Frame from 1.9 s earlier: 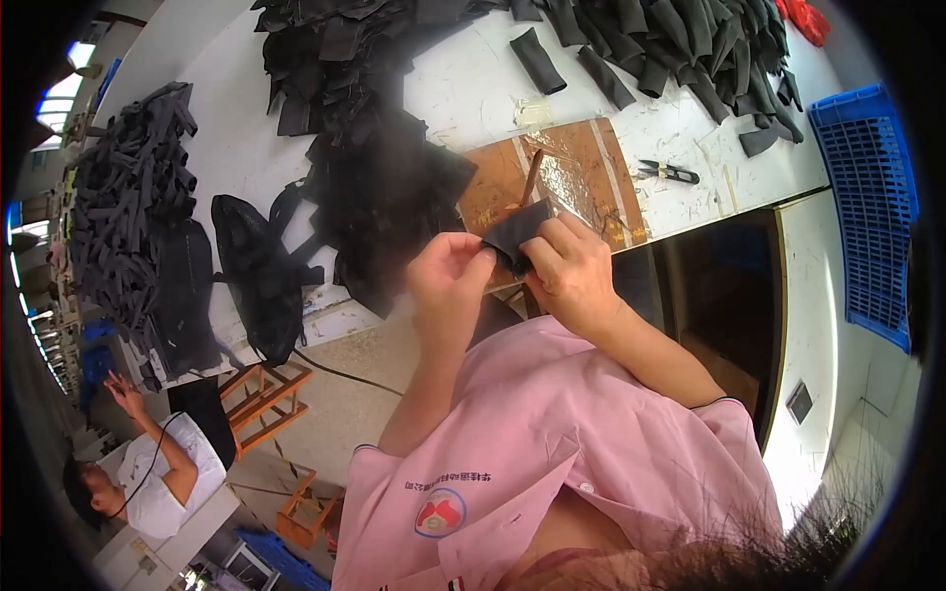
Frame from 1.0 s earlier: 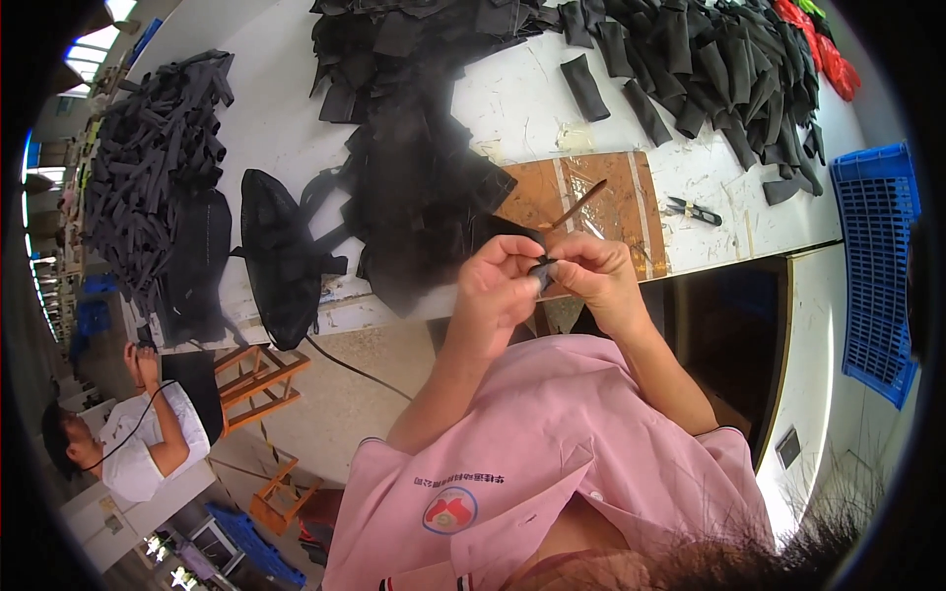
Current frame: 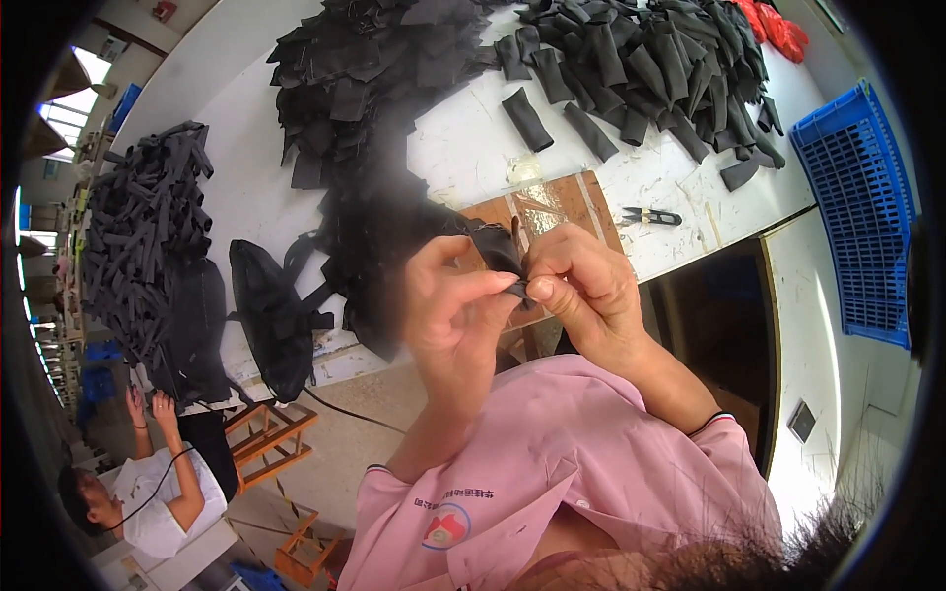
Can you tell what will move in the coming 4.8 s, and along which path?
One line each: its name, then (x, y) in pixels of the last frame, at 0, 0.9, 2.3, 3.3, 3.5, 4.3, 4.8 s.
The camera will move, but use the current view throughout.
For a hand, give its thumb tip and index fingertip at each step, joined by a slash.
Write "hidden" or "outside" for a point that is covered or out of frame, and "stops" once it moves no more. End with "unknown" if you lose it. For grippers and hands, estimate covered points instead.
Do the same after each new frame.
black fabric sleeve: (506, 263) (518, 254) (529, 241) hidden hidden hidden hidden
black fabric sleeve: hidden hidden hidden (455, 231) (447, 224) (514, 331) (501, 319)
left hand: (509, 286)/(499, 278) (493, 246)/(500, 202) (532, 240)/(524, 219) (464, 233)/(445, 225) (456, 234)/(450, 234) (453, 305)/(459, 283) (474, 318)/(474, 313)
right hand: (528, 285)/(541, 283) (515, 208)/(511, 236) (511, 260)/(523, 252) (609, 120)/(576, 144) (562, 248)/(552, 276) (519, 321)/(523, 317) (550, 271)/(554, 258)

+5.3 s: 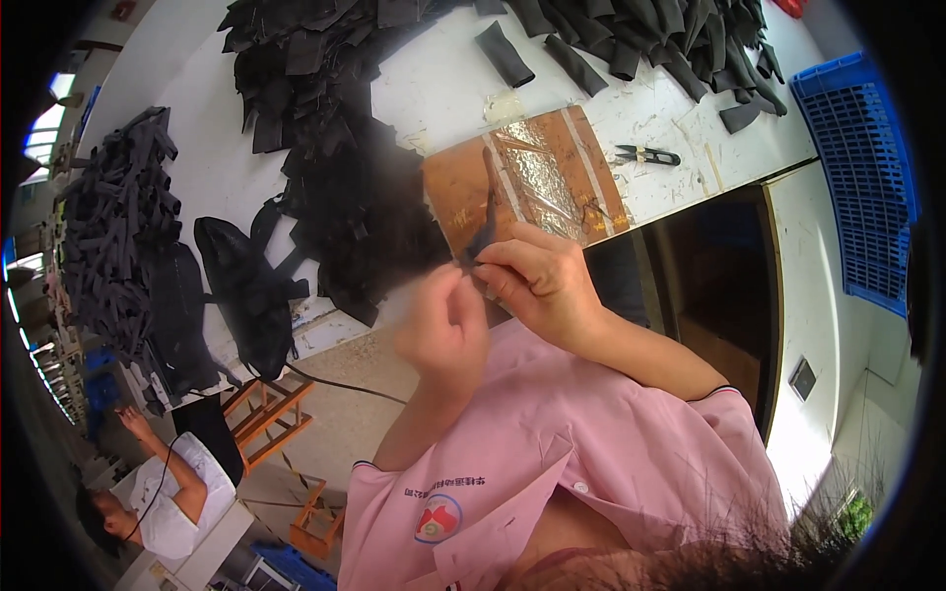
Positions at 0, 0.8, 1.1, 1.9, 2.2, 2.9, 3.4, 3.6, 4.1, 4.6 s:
black fabric sleeve: (479, 248) (504, 272) (502, 247) (477, 175) (493, 177) (482, 187) (521, 187) (512, 181) (481, 196) (644, 31)
left hand: (458, 275)/(453, 273) (481, 285)/(475, 248) (493, 258)/(491, 253) (430, 169)/(461, 135) (458, 170)/(479, 127) (472, 188)/(470, 169) (531, 193)/(520, 183) (533, 182)/(521, 167) (416, 178)/(439, 170) (423, 159)/(406, 147)
right hand: (479, 286)/(483, 262) (502, 244)/(504, 259) (515, 245)/(523, 245) (491, 126)/(498, 164) (484, 134)/(492, 169) (491, 181)/(512, 167) (502, 215)/(508, 200) (503, 202)/(510, 191) (488, 215)/(512, 203) (583, 71)/(565, 86)

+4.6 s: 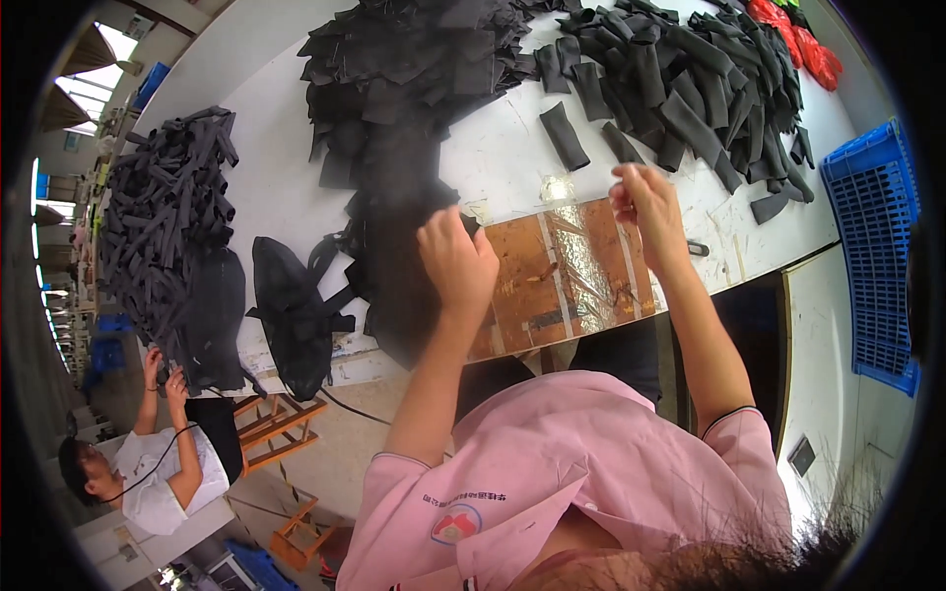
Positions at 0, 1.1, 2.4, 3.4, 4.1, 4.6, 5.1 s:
black fabric sleeve: hidden hidden (540, 307) (559, 339) (522, 317) (547, 367) (548, 299)
left hand: (476, 228)/(463, 214) (524, 288)/(533, 268) (526, 316)/(546, 322) (558, 341)/(554, 343) (514, 326)/(511, 307) (543, 386)/(547, 328) (532, 321)/(513, 310)
right hand: (631, 165)/(613, 175) (596, 257)/(598, 253) (544, 329)/(549, 321) (554, 360)/(566, 334) (542, 317)/(541, 332) (558, 339)/(556, 351) (549, 321)/(565, 308)

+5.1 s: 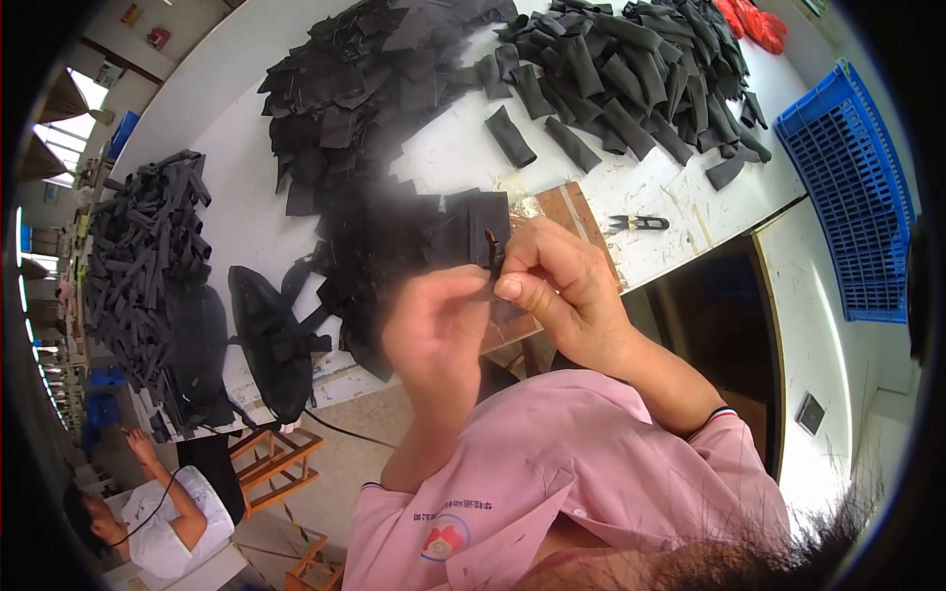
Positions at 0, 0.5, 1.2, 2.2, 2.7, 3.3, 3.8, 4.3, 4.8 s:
black fabric sleeve: (497, 269) (492, 253) (484, 259) (471, 258) hidden hidden hidden hidden hidden
black fabric sleeve: hidden hidden hidden hidden (493, 254) (487, 291) (489, 284) (510, 335) (481, 263)
left hand: (485, 293)/(465, 284) (466, 252)/(475, 237) (464, 263)/(462, 251) (444, 253)/(452, 239) (486, 263)/(492, 254) (482, 299)/(477, 294) (490, 309)/(481, 284) (513, 340)/(511, 287) (455, 246)/(444, 211)
right hand: (499, 288)/(515, 276) (499, 233)/(512, 262) (497, 278)/(525, 264) (491, 287)/(513, 278) (571, 229)/(558, 268) (497, 302)/(504, 291) (510, 294)/(510, 294) (521, 284)/(519, 298) (504, 225)/(514, 233)

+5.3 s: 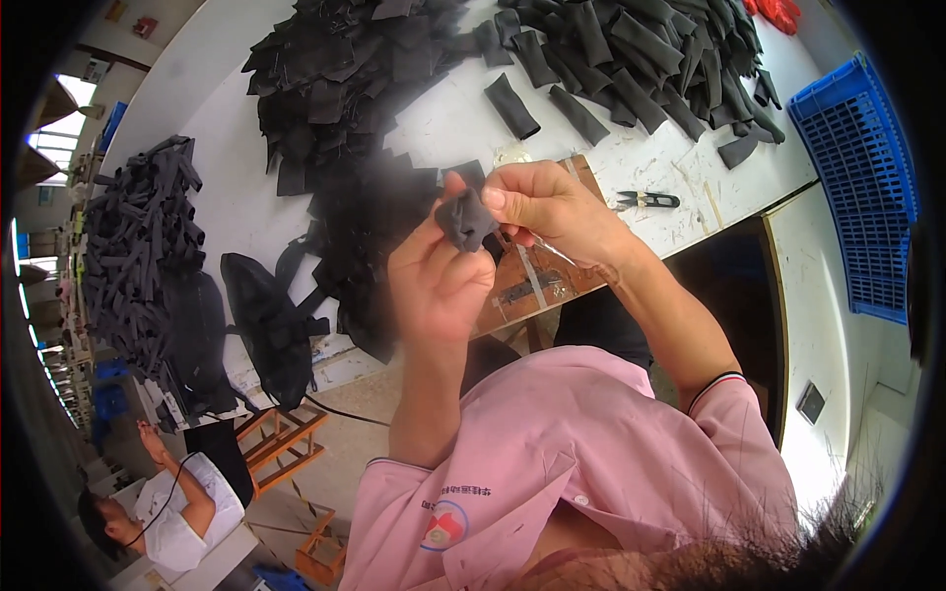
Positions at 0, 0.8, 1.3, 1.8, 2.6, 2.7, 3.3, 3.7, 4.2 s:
black fabric sleeve: (467, 220) (481, 242) (508, 227) (473, 239) hidden hidden hidden hidden hidden
black fabric sleeve: hidden hidden hidden hidden (484, 262) (483, 262) (461, 298) (474, 295) (477, 312)
left hand: (441, 214)/(450, 183) (481, 248)/(476, 233) (516, 229)/(508, 211) (433, 236)/(442, 221) (457, 251)/(453, 250) (445, 259)/(437, 258) (449, 300)/(447, 300) (464, 292)/(458, 287) (466, 308)/(466, 297)
right hand: (481, 195)/(491, 223) (496, 258)/(523, 249) (499, 256)/(520, 256) (489, 263)/(521, 253) (513, 275)/(519, 299) (502, 287)/(510, 302) (467, 307)/(474, 293) (486, 299)/(490, 292) (486, 313)/(486, 316)

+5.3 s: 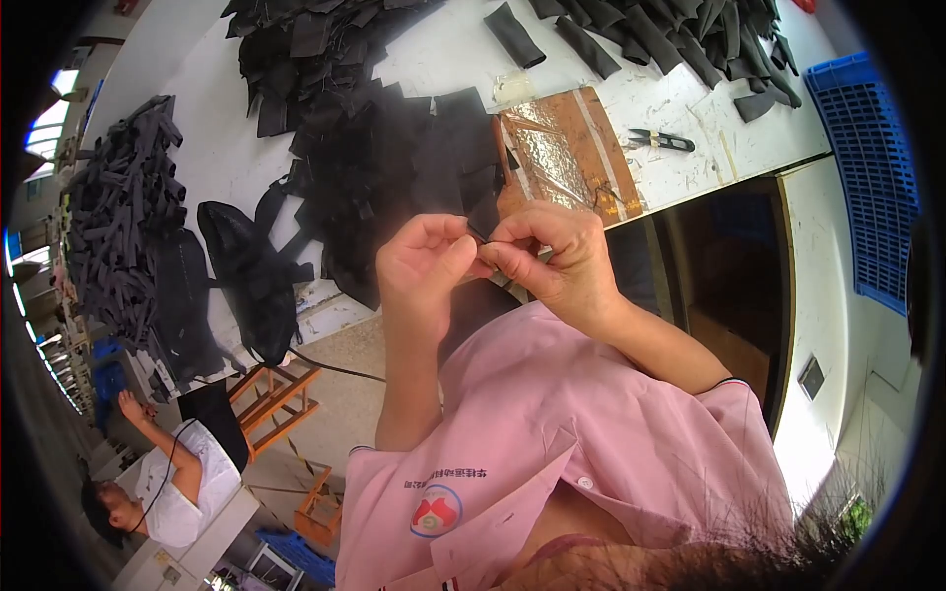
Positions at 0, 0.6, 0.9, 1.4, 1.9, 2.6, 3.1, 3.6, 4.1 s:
black fabric sleeve: (479, 233) (504, 217) (477, 237) (480, 232) (424, 226) (292, 309) (298, 360) (274, 369) (302, 379)
left hand: (467, 241)/(467, 223) (473, 239)/(475, 234) (464, 238)/(466, 239) (457, 252)/(460, 249) (416, 245)/(408, 252) (298, 315)/(283, 319) (300, 397)/(271, 373) (265, 383)/(262, 394) (287, 416)/(255, 392)
right hand: (490, 253)/(501, 247) (489, 260)/(503, 253) (482, 266)/(501, 258) (469, 271)/(485, 263) (429, 234)/(440, 231) (297, 297)/(299, 302) (287, 339)/(284, 329) (263, 352)/(269, 339) (280, 340)/(279, 329)

